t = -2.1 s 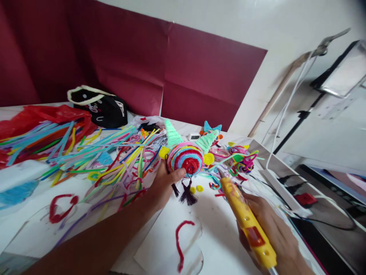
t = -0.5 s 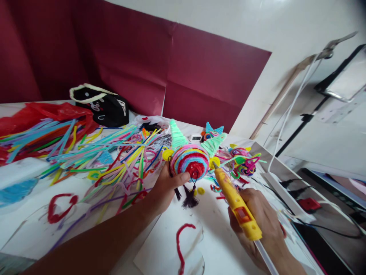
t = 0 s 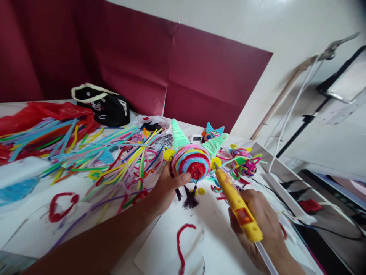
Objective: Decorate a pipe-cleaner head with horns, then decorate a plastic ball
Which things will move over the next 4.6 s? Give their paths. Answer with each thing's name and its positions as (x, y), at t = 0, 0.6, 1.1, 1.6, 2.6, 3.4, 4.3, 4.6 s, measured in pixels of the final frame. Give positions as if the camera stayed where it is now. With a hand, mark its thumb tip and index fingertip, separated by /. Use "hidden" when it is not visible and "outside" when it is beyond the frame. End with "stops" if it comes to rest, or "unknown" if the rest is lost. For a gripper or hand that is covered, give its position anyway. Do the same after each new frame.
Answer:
striped pipe-cleaner head with green horns: (192, 161) (192, 161) (192, 161) (192, 161) (191, 161) (184, 152) (181, 151) (180, 151)
yellow hot glue gun: (239, 208) (241, 209) (240, 207) hidden hidden (224, 229) stops
left hand: (192, 173)/(186, 154) (191, 173)/(186, 154) (192, 174)/(187, 154) (191, 174)/(187, 155) (191, 173)/(188, 155) (181, 160)/(179, 155) (181, 158)/(177, 148) (179, 159)/(177, 147)

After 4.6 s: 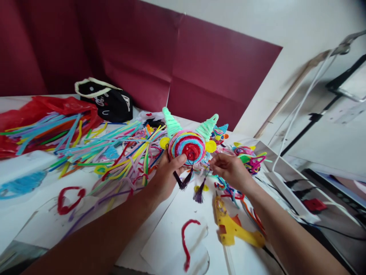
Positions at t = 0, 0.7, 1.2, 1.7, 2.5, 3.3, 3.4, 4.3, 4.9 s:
dark tassel with cord loop: (199, 193) (216, 172) (248, 193) (230, 187) (221, 178) (220, 178) (220, 178) (218, 176) (217, 178)
left hand: (187, 155)/(183, 144) (190, 157)/(186, 146) (190, 158)/(186, 145) (192, 159)/(184, 143) (194, 162)/(191, 146) (194, 161)/(194, 147) (194, 162)/(193, 150) stops
right hand: (210, 167)/(211, 167) (236, 154)/(235, 154) (242, 158)/(238, 157) (227, 156)/(227, 158) (220, 152)/(222, 153) (217, 152)/(219, 150) (217, 152)/(220, 151) (216, 151)/(224, 150) (217, 151)/(223, 150)

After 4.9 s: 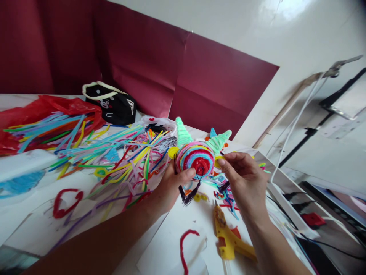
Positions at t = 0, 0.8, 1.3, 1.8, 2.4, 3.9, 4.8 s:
dark tassel with cord loop: (224, 186) (224, 186) (222, 188) (222, 191) (221, 193) (221, 191) (219, 191)
right hand: (220, 160)/(225, 159) (225, 156)/(223, 157) (227, 154)/(222, 156) (223, 153)/(221, 158) stops

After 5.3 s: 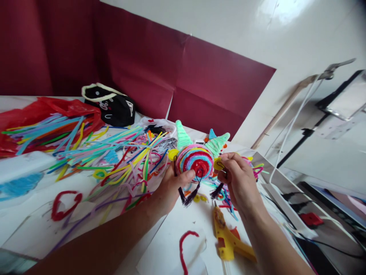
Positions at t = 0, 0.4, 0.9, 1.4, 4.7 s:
right hand: (220, 157)/(222, 160) (219, 156)/(221, 162) (218, 155)/(220, 162) (216, 155)/(218, 162) (238, 152)/(220, 157)

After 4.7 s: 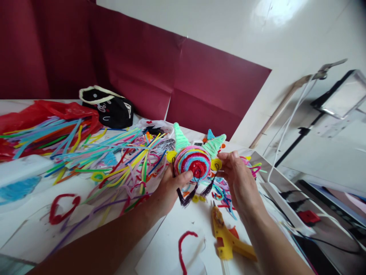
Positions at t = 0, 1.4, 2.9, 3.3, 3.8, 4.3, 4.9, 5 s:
dark tassel with cord loop: (208, 189) (206, 193) (204, 193) (205, 193) (205, 194) (206, 194) (209, 200) (210, 202)
left hand: (193, 171)/(192, 160) (195, 171)/(192, 158) (194, 172)/(191, 160) (194, 172)/(193, 159) (195, 173)/(192, 161) (195, 172)/(193, 160) (189, 170)/(193, 168) (189, 170)/(194, 169)
right hand: (235, 152)/(218, 157) (219, 163)/(217, 172) (223, 160)/(217, 176) (225, 160)/(217, 174) (226, 160)/(216, 172) (228, 161)/(218, 173) (245, 163)/(227, 165) (248, 165)/(233, 166)

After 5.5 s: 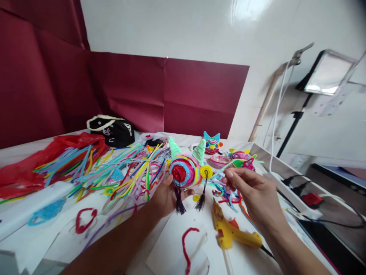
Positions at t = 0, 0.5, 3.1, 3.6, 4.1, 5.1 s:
striped pipe-cleaner head with green horns: (185, 170) (186, 173) (189, 186) (190, 185) (193, 181) (195, 168)
dark tassel with cord loop: (201, 202) (200, 207) (165, 232) (166, 227) (172, 215) (183, 181)
left hand: (173, 174)/(180, 173) (172, 175)/(185, 175) (174, 179)/(196, 210) (177, 176)/(200, 213) (178, 170)/(204, 187) (193, 188)/(188, 164)
right hand: (226, 173)/(224, 175) (228, 171)/(231, 189) (202, 202)/(172, 158) (201, 200)/(175, 153) (203, 199)/(180, 151) (199, 180)/(189, 146)

